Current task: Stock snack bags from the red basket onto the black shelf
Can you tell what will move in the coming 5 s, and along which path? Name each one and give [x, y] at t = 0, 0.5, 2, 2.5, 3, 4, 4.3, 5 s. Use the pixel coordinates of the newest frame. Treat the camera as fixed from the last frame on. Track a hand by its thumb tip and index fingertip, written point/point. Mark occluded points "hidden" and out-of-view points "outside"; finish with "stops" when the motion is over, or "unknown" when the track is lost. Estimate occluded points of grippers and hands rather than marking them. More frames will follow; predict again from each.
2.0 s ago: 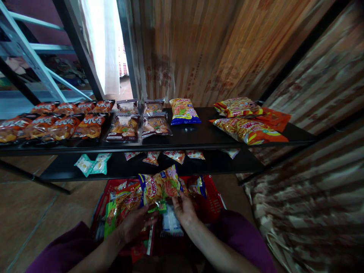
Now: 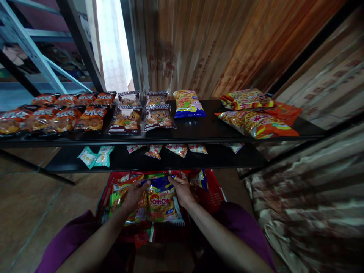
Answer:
yellow snack bag with blue edges: [163, 202] [158, 205] [163, 197] [164, 200] [167, 193] [154, 181] [154, 178] [154, 182]
left hand: [152, 184]/[151, 187] [149, 180]/[147, 186] [158, 196]/[156, 181] [162, 201]/[156, 185] [157, 202]/[160, 193] [147, 201]/[147, 187] [148, 198]/[147, 183] [148, 197]/[147, 183]
right hand: [168, 177]/[168, 182] [168, 176]/[170, 187] [174, 168]/[173, 175] [158, 174]/[157, 173] [162, 162]/[164, 164] [170, 190]/[171, 189] [168, 195]/[170, 193] [165, 193]/[170, 191]

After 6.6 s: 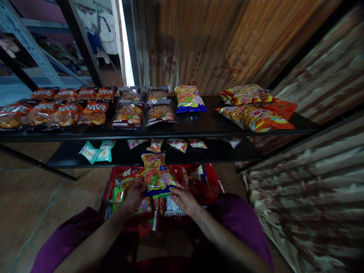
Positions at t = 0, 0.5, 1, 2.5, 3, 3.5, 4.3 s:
yellow snack bag with blue edges: [158, 174] [159, 173] [160, 176] [157, 194] [159, 196] [165, 184] [163, 176]
left hand: [144, 195]/[150, 193] [149, 187]/[149, 174] unknown
right hand: [170, 189]/[172, 185] [171, 189]/[173, 185] [170, 189]/[170, 183] [172, 172]/[170, 171] [169, 170]/[173, 174] [177, 166]/[181, 173] [177, 166]/[176, 167]

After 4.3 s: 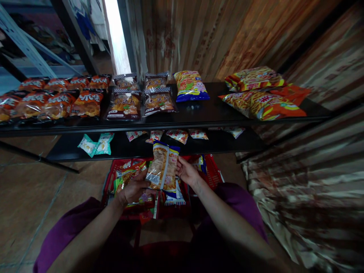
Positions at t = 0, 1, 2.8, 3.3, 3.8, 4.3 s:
yellow snack bag with blue edges: [163, 168] [153, 171] [157, 175] [169, 169] [165, 171] [169, 178]
left hand: [151, 185]/[154, 170] [142, 163]/[145, 161] [148, 168]/[150, 167] [146, 168]/[148, 169] [164, 179]/[167, 173] [170, 194]/[165, 178]
right hand: [177, 157]/[176, 158] [171, 184]/[167, 174] [161, 208]/[160, 175] [181, 171]/[175, 165] [180, 181]/[176, 171] [191, 190]/[184, 179]

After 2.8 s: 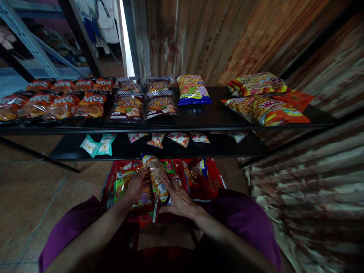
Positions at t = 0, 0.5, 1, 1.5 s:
yellow snack bag with blue edges: [158, 177] [169, 172] [166, 174] [169, 181]
left hand: [148, 170]/[150, 170] [146, 171]/[148, 171] [164, 182]/[167, 176] [170, 198]/[165, 181]
right hand: [160, 212]/[160, 177] [181, 175]/[176, 168] [180, 184]/[176, 174] [191, 195]/[184, 183]

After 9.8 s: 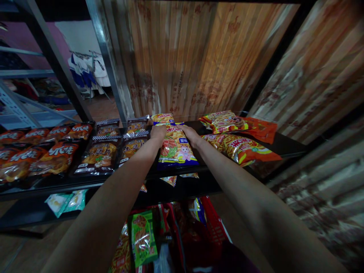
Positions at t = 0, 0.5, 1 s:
right hand: [175, 125]/[175, 127] [179, 124]/[177, 128] [183, 145]/[187, 133]

